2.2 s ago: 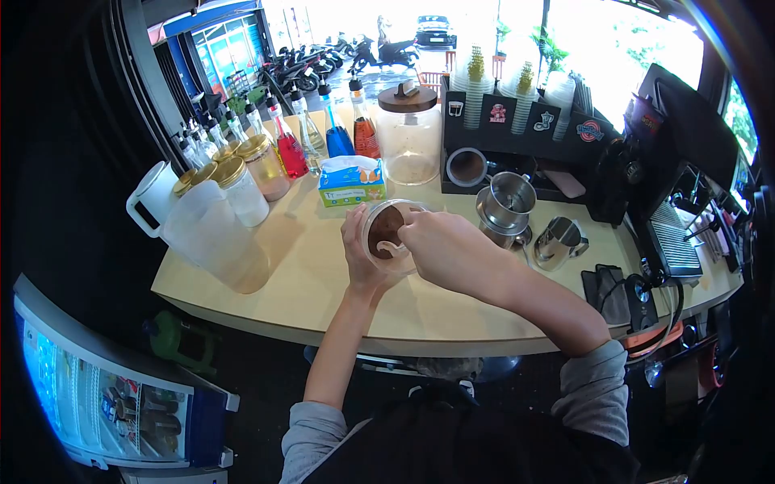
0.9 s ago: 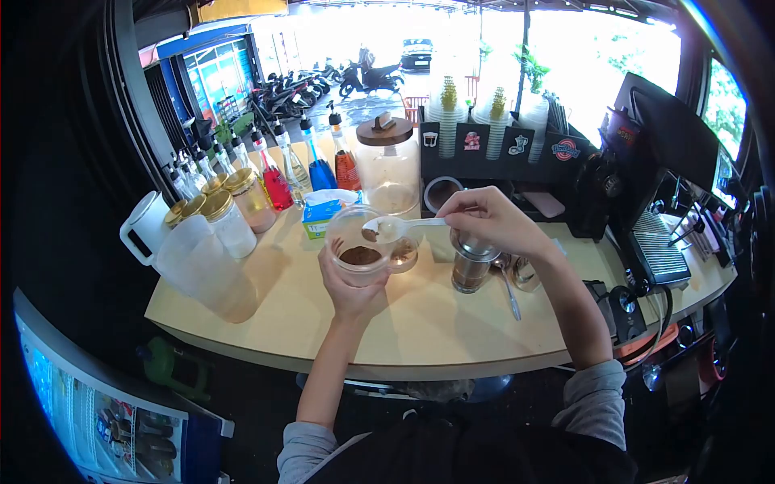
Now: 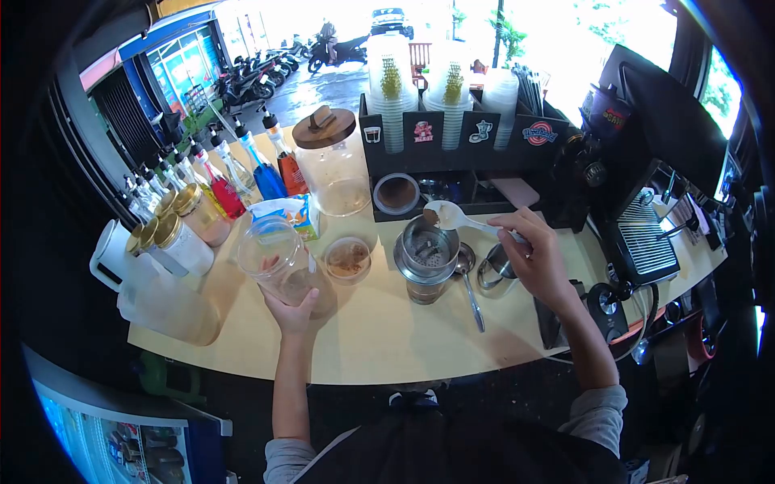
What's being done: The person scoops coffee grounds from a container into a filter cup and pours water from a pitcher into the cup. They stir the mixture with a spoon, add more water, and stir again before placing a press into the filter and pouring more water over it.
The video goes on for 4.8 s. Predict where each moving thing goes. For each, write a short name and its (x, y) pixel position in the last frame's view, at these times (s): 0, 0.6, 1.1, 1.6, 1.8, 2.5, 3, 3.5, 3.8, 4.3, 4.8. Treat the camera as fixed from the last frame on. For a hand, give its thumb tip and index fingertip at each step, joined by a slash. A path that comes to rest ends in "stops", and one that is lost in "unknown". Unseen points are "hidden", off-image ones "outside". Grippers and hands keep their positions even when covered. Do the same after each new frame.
white plastic spoon: (467, 221) (469, 219) (468, 246) (467, 240) (465, 231) (286, 242) (294, 266) stops
small steel pitcher: (496, 269) (496, 269) (496, 269) (496, 269) (496, 269) (496, 269) (496, 269) (496, 269) (501, 269) (511, 234) (476, 210)
left hand: (316, 286)/(265, 256) (315, 286)/(265, 256) (316, 286)/(265, 256) (316, 285)/(265, 256) (316, 285)/(264, 260) (311, 287)/(257, 259) (365, 293)/(340, 270) (438, 271)/(416, 223) (439, 273)/(414, 228) stops
right hand: (505, 230)/(494, 219) (510, 231)/(499, 220) (504, 262)/(493, 250) (506, 258)/(496, 246) (504, 252)/(493, 238) (287, 235)/(271, 237) (485, 222)/(478, 208) (533, 266)/(533, 263) (527, 260)/(525, 265) (541, 215)/(546, 219) (491, 183)/(511, 181)

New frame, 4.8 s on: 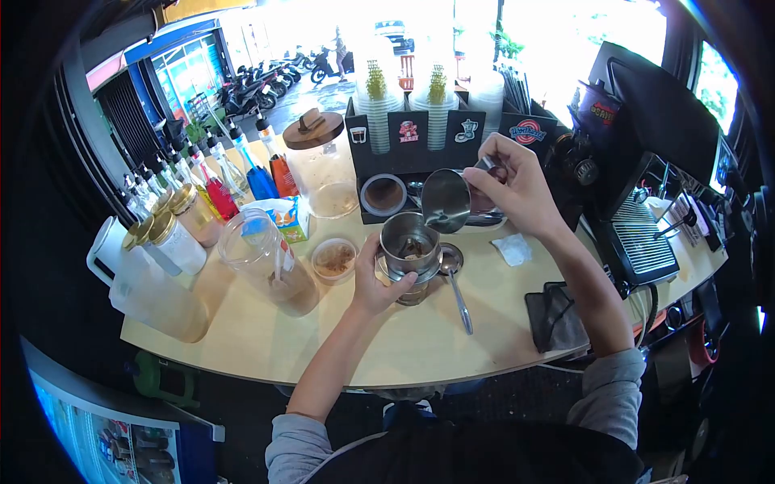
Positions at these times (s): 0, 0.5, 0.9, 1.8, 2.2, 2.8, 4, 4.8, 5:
small steel pitcher: (453, 200) (440, 197) (434, 195) (439, 189) (435, 185) (438, 185) (418, 189) (502, 255) (499, 265)
right hand: (467, 171)/(488, 169) (446, 169)/(469, 161) (437, 169)/(459, 159) (443, 165)/(465, 154) (438, 164)/(461, 151) (442, 162)/(464, 151) (421, 165)/(438, 152) (524, 228)/(531, 236) (519, 245)/(524, 251)

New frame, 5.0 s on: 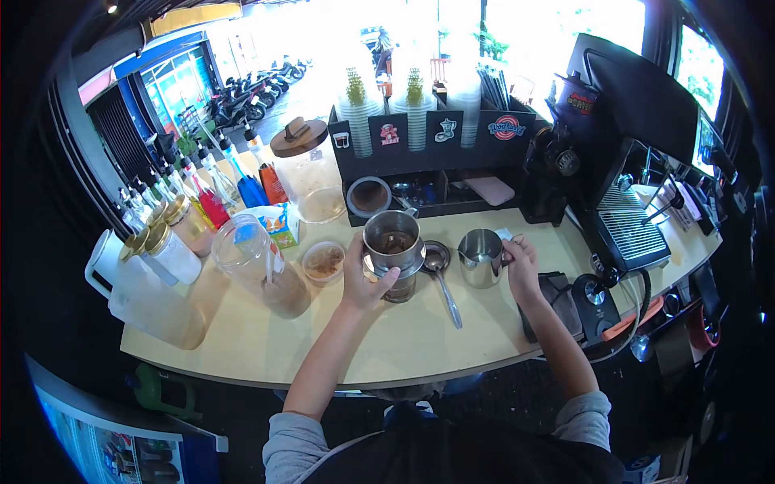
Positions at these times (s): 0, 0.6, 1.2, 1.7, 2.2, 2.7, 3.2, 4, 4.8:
small steel pitcher: (481, 257) (458, 253) stops
long metal spoon: (446, 287) (446, 287) (460, 238) (416, 225) (403, 228) (412, 237) (407, 247) (415, 244) (427, 233)
left hand: (400, 266)/(380, 228) (399, 266)/(380, 228) (401, 266)/(379, 228) (403, 269)/(381, 230) (403, 269)/(382, 230) (404, 270)/(379, 228) (408, 270)/(379, 231) (396, 273)/(374, 222) (408, 266)/(377, 211)
right hand: (503, 237)/(509, 244) (471, 290)/(458, 274) (476, 257)/(476, 255) (420, 224)/(416, 213) (404, 236)/(400, 225) (408, 243)/(408, 231) (403, 245)/(402, 235) (408, 256)/(408, 240) (418, 232)/(413, 227)

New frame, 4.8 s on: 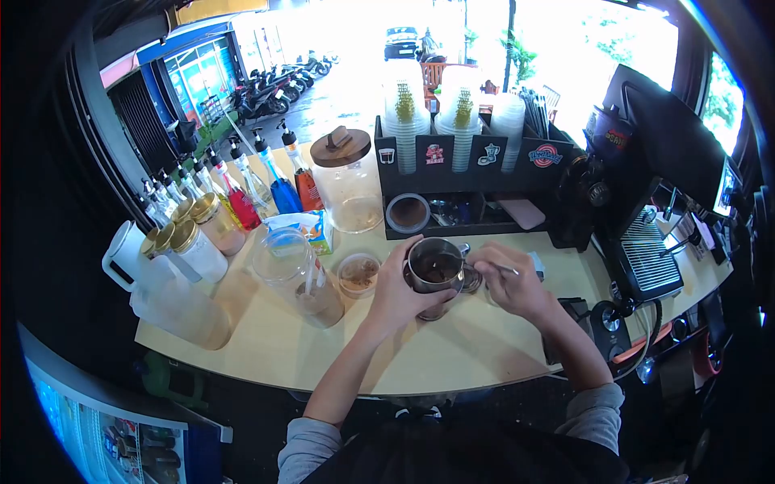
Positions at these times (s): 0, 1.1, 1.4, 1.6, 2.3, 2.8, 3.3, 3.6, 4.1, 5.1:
long metal spoon: (477, 266) (463, 272) (463, 277) (467, 275) (473, 266) (478, 262) (478, 250) (478, 234) (460, 222) (439, 226)
left hand: (452, 292)/(425, 235) (451, 284)/(423, 238) (445, 287)/(425, 236) (444, 289)/(426, 232) (435, 287)/(430, 223) (434, 286)/(430, 222) (434, 286)/(434, 222) (434, 287)/(435, 224) (435, 285)/(436, 225) (429, 290)/(430, 223)
right hand: (470, 265)/(464, 259) (459, 276)/(456, 264) (461, 283)/(456, 267) (465, 279)/(459, 263) (471, 277)/(462, 263) (481, 261)/(469, 259) (488, 233)/(473, 243) (485, 221)/(471, 232) (461, 209)/(456, 219) (430, 212)/(438, 220)

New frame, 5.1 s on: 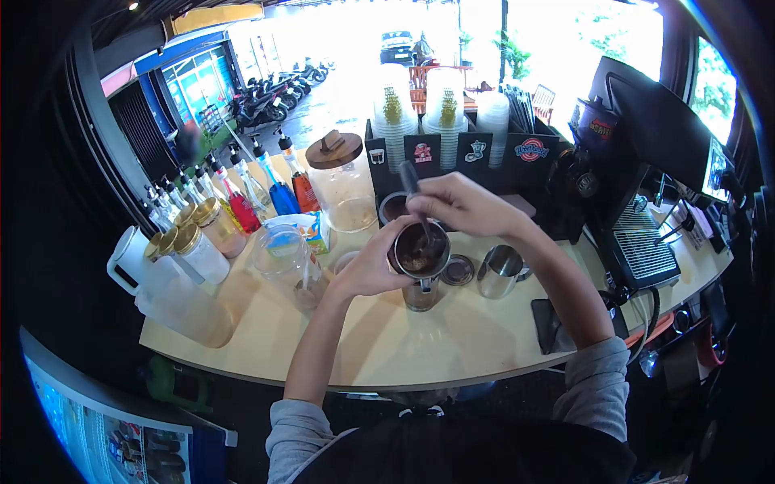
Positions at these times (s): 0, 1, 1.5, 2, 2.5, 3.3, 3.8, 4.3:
long metal spoon: (421, 215) (448, 227) (451, 225) (451, 231) (446, 228) (436, 211) (452, 210) (444, 225)
left hand: (418, 279)/(417, 216) (437, 260)/(401, 214) (436, 260)/(398, 216) (430, 269)/(404, 218) (423, 272)/(409, 215) (424, 270)/(416, 215) (426, 271)/(407, 219) (431, 278)/(411, 226)
right hand: (412, 203)/(420, 211) (451, 213)/(445, 220) (457, 216)/(448, 221) (457, 219)/(449, 224) (450, 215)/(442, 221) (435, 198)/(433, 208) (457, 190)/(454, 196) (442, 219)/(444, 223)

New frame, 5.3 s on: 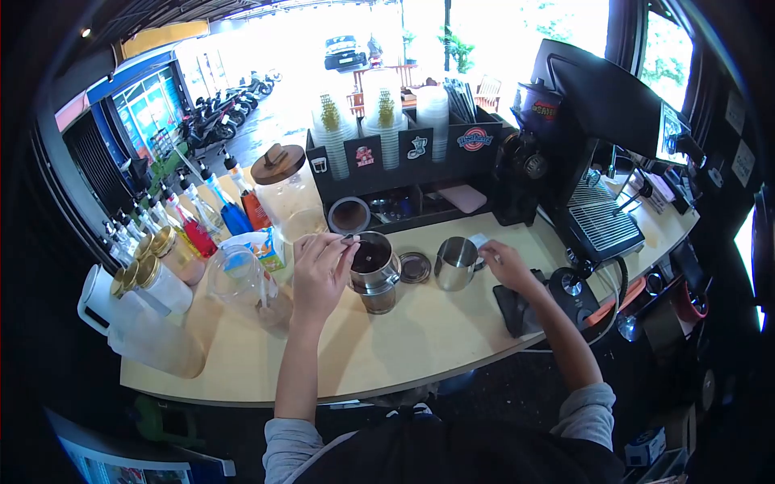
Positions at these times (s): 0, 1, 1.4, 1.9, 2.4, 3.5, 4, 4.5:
small steel pitcher: (455, 263) (399, 205) (378, 208) (368, 215) (366, 218) (363, 209) (385, 210) (451, 250)
long metal spoon: (345, 241) (327, 234) (325, 236) (324, 235) (326, 237) (318, 240) (324, 239) (336, 245)
left hand: (356, 245)/(353, 239) (330, 234)/(322, 229) (326, 236)/(319, 235) (328, 237)/(320, 237) (326, 239)/(319, 236) (317, 239)/(309, 238) (325, 236)/(317, 239) (337, 245)/(326, 249)
right hand: (481, 251)/(481, 245) (420, 179)/(429, 180) (390, 188)/(407, 179) (379, 197)/(391, 184) (379, 204)/(389, 189) (375, 192)/(383, 177) (400, 192)/(411, 179) (469, 227)/(477, 232)

